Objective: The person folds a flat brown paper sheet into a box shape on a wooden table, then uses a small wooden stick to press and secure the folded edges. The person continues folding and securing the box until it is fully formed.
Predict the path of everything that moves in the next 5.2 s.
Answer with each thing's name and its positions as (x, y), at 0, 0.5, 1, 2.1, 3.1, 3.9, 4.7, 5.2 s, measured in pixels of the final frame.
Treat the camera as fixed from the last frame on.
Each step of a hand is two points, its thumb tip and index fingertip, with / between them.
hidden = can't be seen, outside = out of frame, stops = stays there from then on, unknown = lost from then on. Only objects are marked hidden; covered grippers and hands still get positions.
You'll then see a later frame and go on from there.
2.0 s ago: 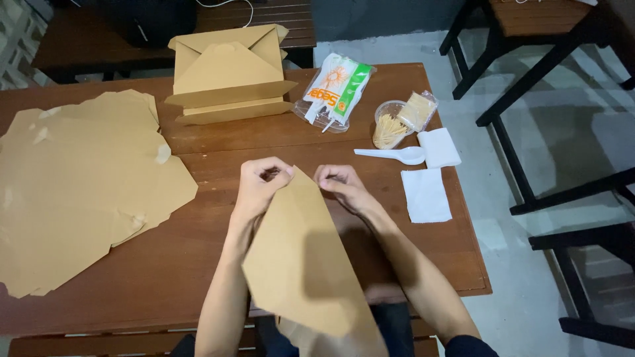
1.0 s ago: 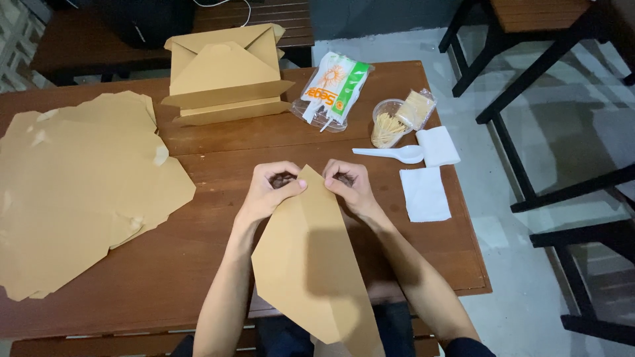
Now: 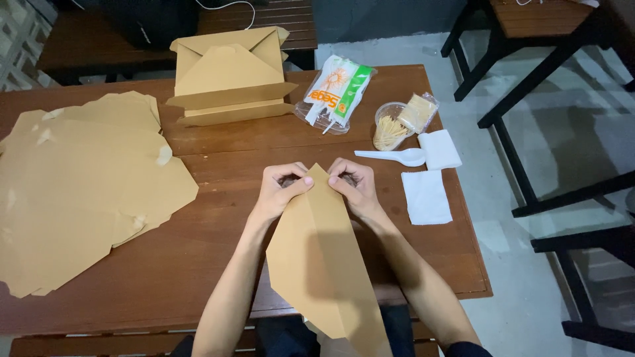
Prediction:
partly folded brown paper box: (321, 264) (324, 263) (327, 263) (337, 265) (346, 268) (353, 271) (351, 272) (339, 266)
left hand: (314, 180)/(310, 187) (313, 180)/(311, 188) (316, 182)/(313, 188) (322, 185)/(320, 192) (328, 188)/(325, 195) (337, 195)/(333, 199) (333, 191)/(329, 197) (322, 182)/(322, 190)

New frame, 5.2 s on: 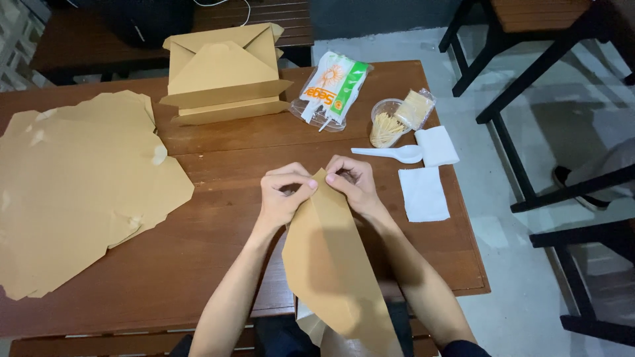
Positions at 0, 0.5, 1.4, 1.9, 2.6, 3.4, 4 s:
partly folded brown paper box: (335, 266) (322, 261) (326, 259) (330, 261) (337, 264) (307, 197) (288, 198)
left hand: (317, 181)/(317, 189) (301, 173)/(302, 182) (305, 172)/(304, 184) (309, 175)/(307, 185) (317, 183)/(314, 192) (216, 143)/(221, 157) (209, 143)/(218, 151)
right hand: (325, 178)/(329, 183) (321, 178)/(325, 183) (325, 174)/(328, 180) (326, 176)/(330, 182) (328, 179)/(334, 185) (351, 161)/(324, 153) (328, 188)/(314, 146)

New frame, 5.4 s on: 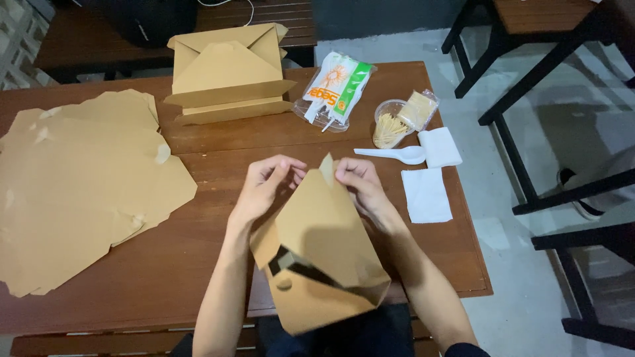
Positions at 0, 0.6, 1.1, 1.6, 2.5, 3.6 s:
partly folded brown paper box: (319, 250) (338, 267) (333, 266) (329, 266) (337, 270) (344, 277)
left hand: (286, 161)/(304, 166) (304, 175)/(322, 165) (296, 169)/(306, 180) (301, 176)/(295, 182) (308, 181)/(302, 185) (316, 185)/(307, 200)
right hand: (336, 172)/(341, 177) (318, 188)/(316, 192) (322, 190)/(321, 195) (319, 191)/(317, 190) (316, 190)/(314, 191) (320, 188)/(326, 196)

